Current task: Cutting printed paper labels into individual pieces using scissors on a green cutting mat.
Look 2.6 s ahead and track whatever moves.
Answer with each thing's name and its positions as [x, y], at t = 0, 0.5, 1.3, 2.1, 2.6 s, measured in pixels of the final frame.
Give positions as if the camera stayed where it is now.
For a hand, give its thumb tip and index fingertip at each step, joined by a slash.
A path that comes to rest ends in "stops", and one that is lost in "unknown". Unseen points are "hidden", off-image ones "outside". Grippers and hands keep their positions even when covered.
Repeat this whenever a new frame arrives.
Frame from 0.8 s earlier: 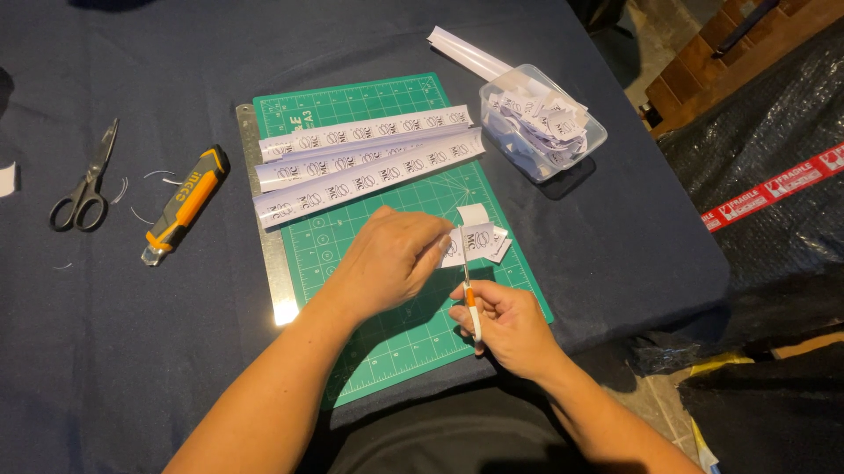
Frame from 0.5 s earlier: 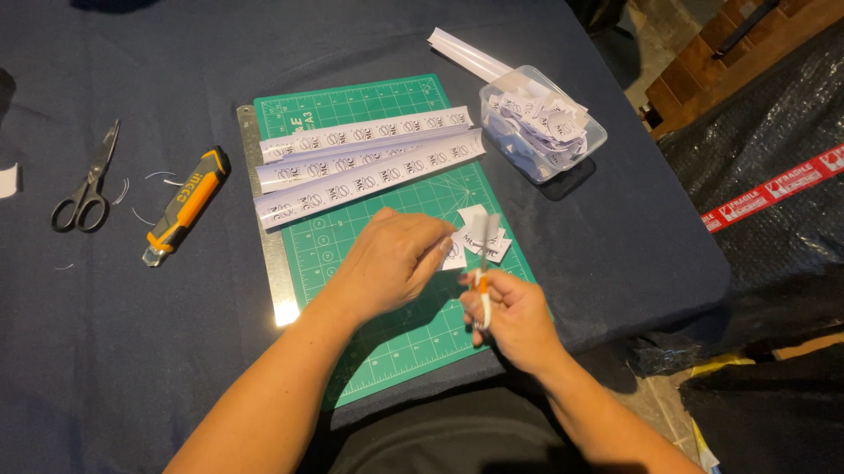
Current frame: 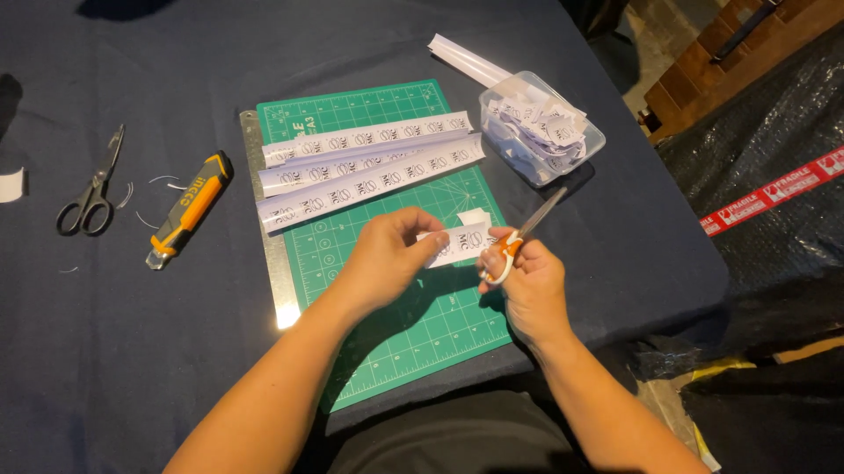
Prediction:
orange and white scissors: [513, 244] [469, 298] stops
right hand: [483, 252]/[491, 235] [453, 314]/[451, 295] [446, 312]/[445, 295] stops

